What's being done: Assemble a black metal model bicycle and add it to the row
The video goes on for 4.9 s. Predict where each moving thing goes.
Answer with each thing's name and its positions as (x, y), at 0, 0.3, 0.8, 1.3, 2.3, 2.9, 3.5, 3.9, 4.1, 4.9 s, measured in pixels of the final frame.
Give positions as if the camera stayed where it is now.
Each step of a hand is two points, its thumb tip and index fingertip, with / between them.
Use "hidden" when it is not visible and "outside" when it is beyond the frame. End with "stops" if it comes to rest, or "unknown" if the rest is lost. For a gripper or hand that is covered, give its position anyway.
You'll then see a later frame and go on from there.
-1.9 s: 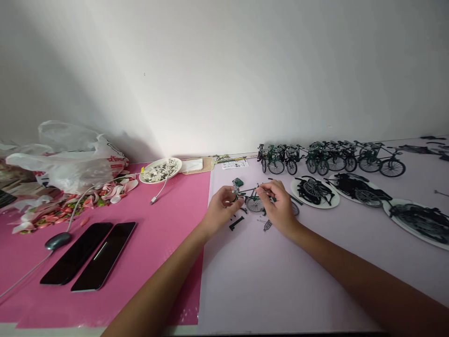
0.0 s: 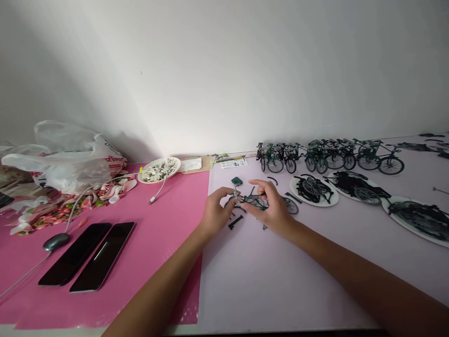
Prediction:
black model bicycle frame: (246, 198) (238, 193) (230, 191) (231, 193) (241, 192) (235, 187) (233, 187) (229, 183) stops
left hand: (239, 196)/(239, 196) (233, 187)/(230, 193) (225, 182)/(221, 192) (225, 183)/(222, 194) (235, 196)/(240, 198) (235, 192)/(234, 193) (235, 193)/(234, 194) (231, 190)/(229, 190) (231, 189)/(227, 190) (232, 191)/(230, 185)
right hand: (245, 203)/(249, 183) (270, 182)/(263, 181) (259, 187)/(261, 191) (257, 190)/(256, 188) (256, 188)/(254, 184) (274, 177)/(271, 181) (272, 175)/(274, 179) (272, 175)/(274, 180) (273, 176)/(276, 180) (263, 190)/(270, 197)

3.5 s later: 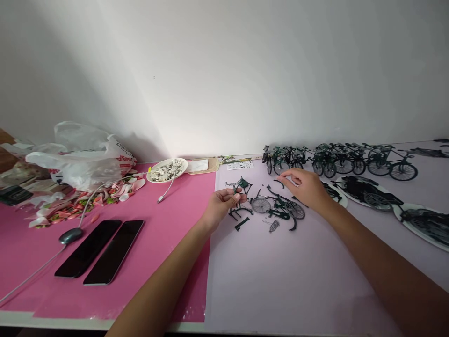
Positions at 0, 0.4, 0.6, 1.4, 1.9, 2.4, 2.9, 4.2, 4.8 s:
small black bicycle part: (271, 190) (271, 190) (271, 190) (271, 190) (266, 191) (247, 203) (248, 205) (253, 203) (254, 204)
left hand: (243, 194)/(241, 196) (239, 191)/(236, 191) (238, 190)/(234, 191) (240, 192)/(237, 186) (246, 193)/(242, 188) (247, 195)/(239, 191) (249, 198)/(243, 197) (254, 206)/(252, 200) (256, 208)/(252, 202)
right hand: (279, 178)/(281, 182) (279, 178)/(282, 182) (280, 178)/(283, 183) (269, 192)/(277, 200) (268, 191)/(271, 194) (250, 208)/(250, 201) (251, 205)/(253, 196) (254, 206)/(254, 198) (255, 208)/(267, 204)

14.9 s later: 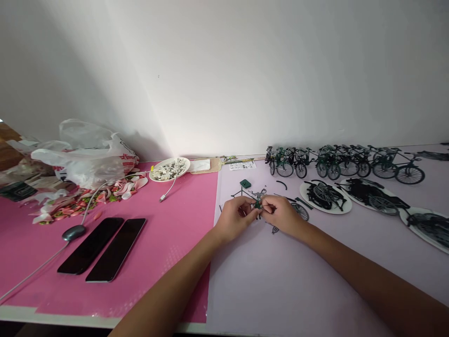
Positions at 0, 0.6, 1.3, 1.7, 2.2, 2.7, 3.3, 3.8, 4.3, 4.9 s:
black model bicycle frame: (248, 197) (247, 196) (237, 191) (240, 192) (240, 191) (239, 191) (237, 191) (236, 189) (244, 193) (247, 197)
left hand: (260, 211)/(257, 206) (257, 208)/(256, 202) (249, 200)/(245, 194) (252, 202)/(248, 196) (251, 201)/(249, 195) (251, 202)/(249, 195) (248, 201)/(247, 195) (245, 200)/(244, 193) (242, 198)/(246, 191) (250, 204)/(254, 198)
right hand: (264, 211)/(275, 212) (262, 209)/(264, 211) (265, 212)/(266, 214) (267, 219)/(271, 223) (265, 219)/(265, 221) (262, 217)/(262, 223) (258, 218)/(257, 221) (256, 215)/(257, 219) (263, 195)/(261, 199) (262, 198)/(259, 199)

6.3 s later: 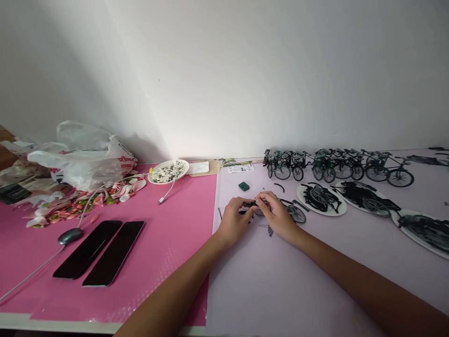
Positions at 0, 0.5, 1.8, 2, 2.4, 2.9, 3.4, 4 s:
black model bicycle frame: (248, 204) (247, 204) (247, 200) (247, 200) (246, 200) stops
left hand: (255, 207)/(255, 203) (254, 208)/(255, 203) (252, 206)/(254, 201) (251, 206)/(255, 201) (251, 206)/(254, 201) (244, 202)/(247, 197) (244, 202)/(246, 197) (245, 204)/(249, 200)
right hand: (258, 199)/(255, 202) (258, 199)/(256, 203) (257, 202)/(255, 202) (256, 202)/(254, 203) (255, 202)/(254, 203) (269, 199)/(272, 202) (268, 191)/(264, 190) (264, 197)/(256, 200)

